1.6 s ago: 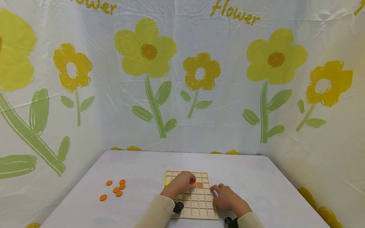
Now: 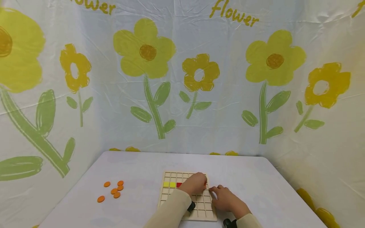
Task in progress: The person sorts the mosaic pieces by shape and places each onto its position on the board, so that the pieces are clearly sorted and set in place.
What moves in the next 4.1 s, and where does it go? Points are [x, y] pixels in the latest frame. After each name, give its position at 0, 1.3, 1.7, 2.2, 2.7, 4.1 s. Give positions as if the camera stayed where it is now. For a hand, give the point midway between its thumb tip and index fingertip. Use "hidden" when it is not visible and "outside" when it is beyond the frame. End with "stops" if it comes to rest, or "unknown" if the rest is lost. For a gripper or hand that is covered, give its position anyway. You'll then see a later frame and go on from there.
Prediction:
left hand: [205, 188] [198, 184] [189, 183] [176, 183] [161, 184] [123, 193]

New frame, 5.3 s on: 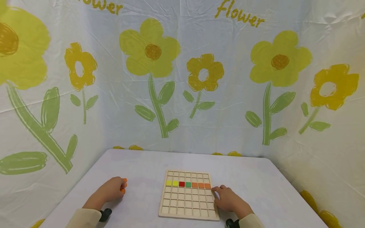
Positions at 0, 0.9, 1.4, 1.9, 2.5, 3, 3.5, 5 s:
orange round disc: [123, 191] [140, 186] [152, 185] [161, 187] [167, 188] stops
left hand: [121, 193] [141, 189] [153, 188] [163, 189] [168, 190] [170, 192] [170, 192] [143, 189]

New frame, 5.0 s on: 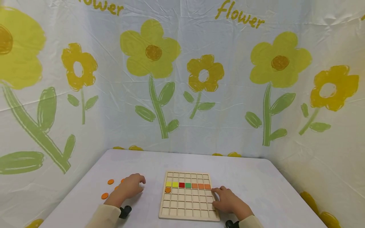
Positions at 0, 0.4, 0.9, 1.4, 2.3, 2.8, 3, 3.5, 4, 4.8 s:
orange round disc: hidden hidden hidden hidden [124, 186] [134, 186] [140, 186] [154, 187] [162, 187] [172, 188]
left hand: [143, 189] [131, 190] [124, 191] [121, 190] [123, 189] [134, 189] [139, 190] [155, 190] [164, 190] [173, 190]

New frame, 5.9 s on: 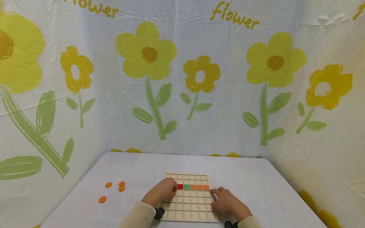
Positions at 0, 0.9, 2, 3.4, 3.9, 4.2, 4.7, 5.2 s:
orange round disc: [121, 189] [121, 189] hidden [122, 189] [124, 188] [125, 188] [126, 187] [138, 185]
left hand: [175, 194] [169, 191] [145, 191] [122, 192] [122, 192] [121, 194] [127, 191] [141, 188]

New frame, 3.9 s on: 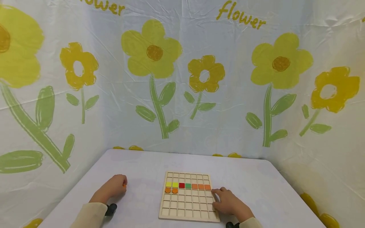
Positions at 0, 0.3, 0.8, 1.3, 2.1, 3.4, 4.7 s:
orange round disc: [126, 185] [127, 185] [128, 185] [141, 183] [160, 185] [180, 189] [182, 190]
left hand: [124, 189] [124, 191] [129, 188] [143, 185] [163, 188] [183, 192] [184, 195]

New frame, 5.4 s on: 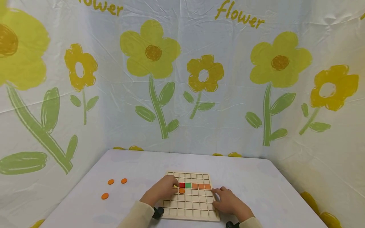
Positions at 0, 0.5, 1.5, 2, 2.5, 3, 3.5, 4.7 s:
orange round disc: [105, 196] [105, 196] hidden hidden hidden [106, 195] [113, 192] [153, 188]
left hand: [179, 191] [167, 189] [135, 189] [118, 193] [110, 197] [106, 199] [114, 197] [156, 190]

